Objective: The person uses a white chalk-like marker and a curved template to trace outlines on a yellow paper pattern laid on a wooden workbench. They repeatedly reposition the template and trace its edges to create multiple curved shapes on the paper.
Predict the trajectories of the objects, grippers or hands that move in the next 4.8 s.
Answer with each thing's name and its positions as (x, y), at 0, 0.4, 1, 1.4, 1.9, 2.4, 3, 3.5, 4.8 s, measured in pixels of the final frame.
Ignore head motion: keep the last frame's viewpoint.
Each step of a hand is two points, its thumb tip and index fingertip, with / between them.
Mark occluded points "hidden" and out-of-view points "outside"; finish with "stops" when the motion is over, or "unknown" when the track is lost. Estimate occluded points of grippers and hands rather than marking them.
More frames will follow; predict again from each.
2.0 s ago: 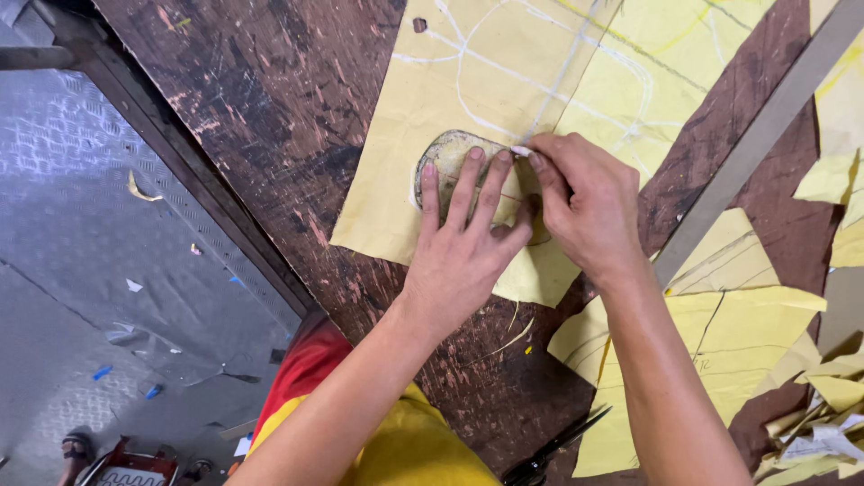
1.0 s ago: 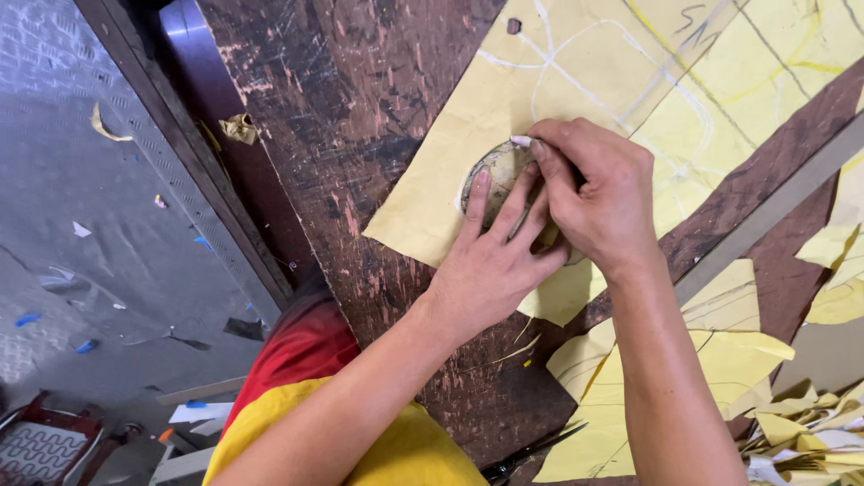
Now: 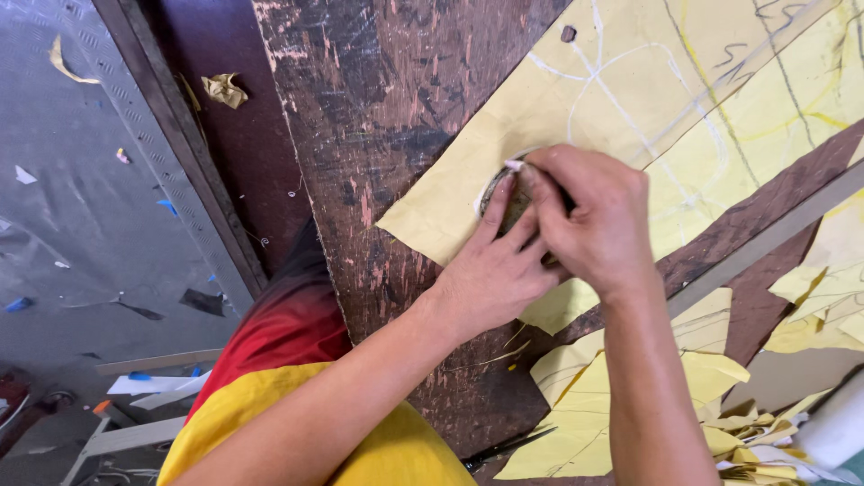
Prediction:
rounded rectangular template: (537, 219) (544, 207) (548, 215) (543, 220) (552, 225) (549, 229) (548, 224) (494, 281) (505, 270)
white chalk marker: (516, 166) (506, 169) (648, 201) (618, 259) (621, 250) (618, 252) (639, 242) (566, 291) (564, 281)
left hand: (538, 278)/(565, 256) (542, 271)/(568, 250) (540, 271)/(576, 238) (535, 273)/(577, 240) (494, 220)/(534, 211) (476, 225)/(518, 197) (486, 245)/(528, 169) (446, 299)/(487, 244) (445, 289)/(471, 247)
right hand: (531, 173)/(533, 164) (523, 175)/(524, 167) (619, 220)/(622, 197) (570, 270)/(603, 247) (572, 262)/(609, 239) (574, 264)/(609, 242) (549, 261)/(626, 229) (500, 308)/(562, 281) (510, 300)/(552, 275)

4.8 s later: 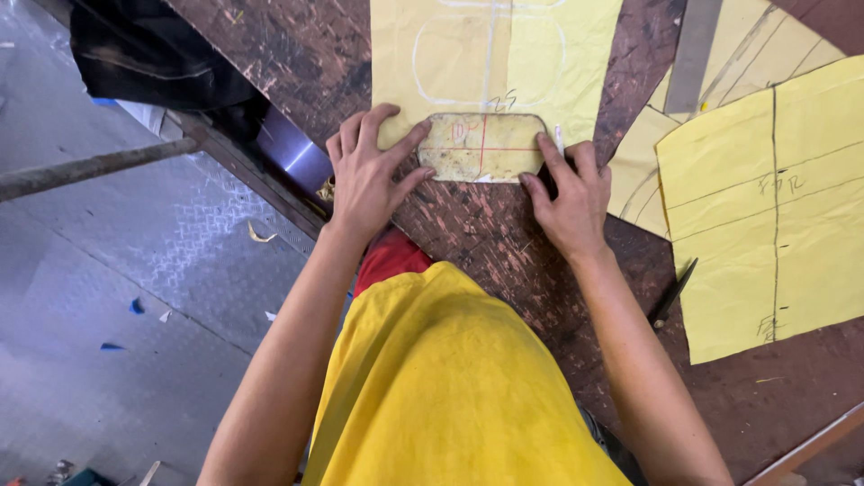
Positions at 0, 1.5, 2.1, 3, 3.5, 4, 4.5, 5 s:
rounded rectangular template: (482, 147) (480, 147) (474, 137) (466, 138) (471, 146) (489, 142) (529, 126) (695, 191)
white chalk marker: (559, 139) (563, 138) (550, 136) (599, 184) (593, 139) (617, 154) hidden hidden
left hand: (431, 178)/(425, 130) (426, 170)/(426, 119) (480, 192)/(504, 152) (486, 192)/(511, 142) (501, 203)/(520, 165) (509, 218)/(533, 188) (532, 227)/(561, 200) (530, 237)/(575, 213)
right hand: (521, 183)/(542, 138) (531, 176)/(545, 133) (519, 177)/(534, 136) (563, 200)/(579, 178) (544, 173)/(589, 133) (562, 193)/(606, 158) (643, 203)/(657, 192) (763, 329)/(767, 320)

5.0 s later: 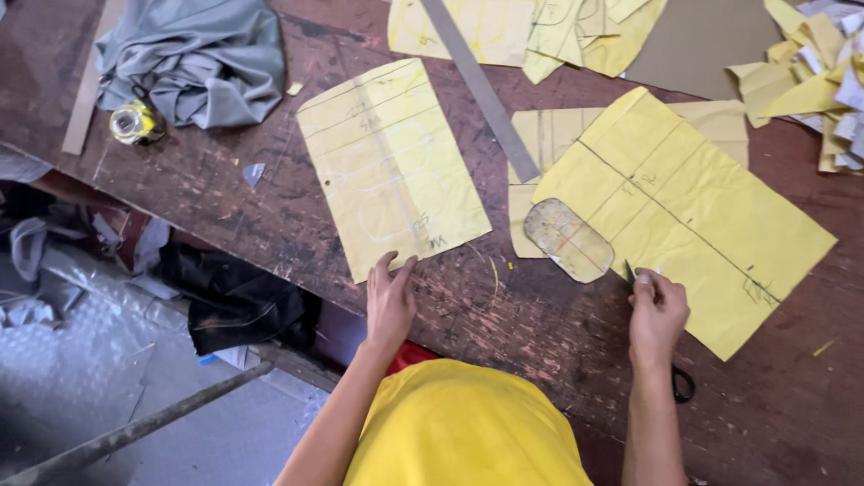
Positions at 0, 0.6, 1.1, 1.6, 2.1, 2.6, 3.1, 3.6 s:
white chalk marker: hidden (486, 283) (454, 258) (424, 235) (396, 214) (444, 236) (449, 214) hidden
yellow paper pattern with white outlines: (391, 169) (382, 178) (369, 185) (376, 168) (370, 153) (363, 157) (362, 168) (354, 160)
left hand: (406, 284)/(412, 256) (367, 236)/(360, 204) (326, 224)/(315, 177) (373, 207)/(374, 172) (294, 170)/(289, 145) (324, 205)/(319, 177) (333, 225)/(325, 178) (318, 225)/(313, 203)
right hand: (638, 276)/(637, 269) (480, 275)/(482, 259) (392, 237)/(410, 203) (374, 224)/(390, 196) (383, 216)/(396, 189) (433, 230)/(439, 227) (439, 207)/(445, 198) (546, 240)/(584, 217)

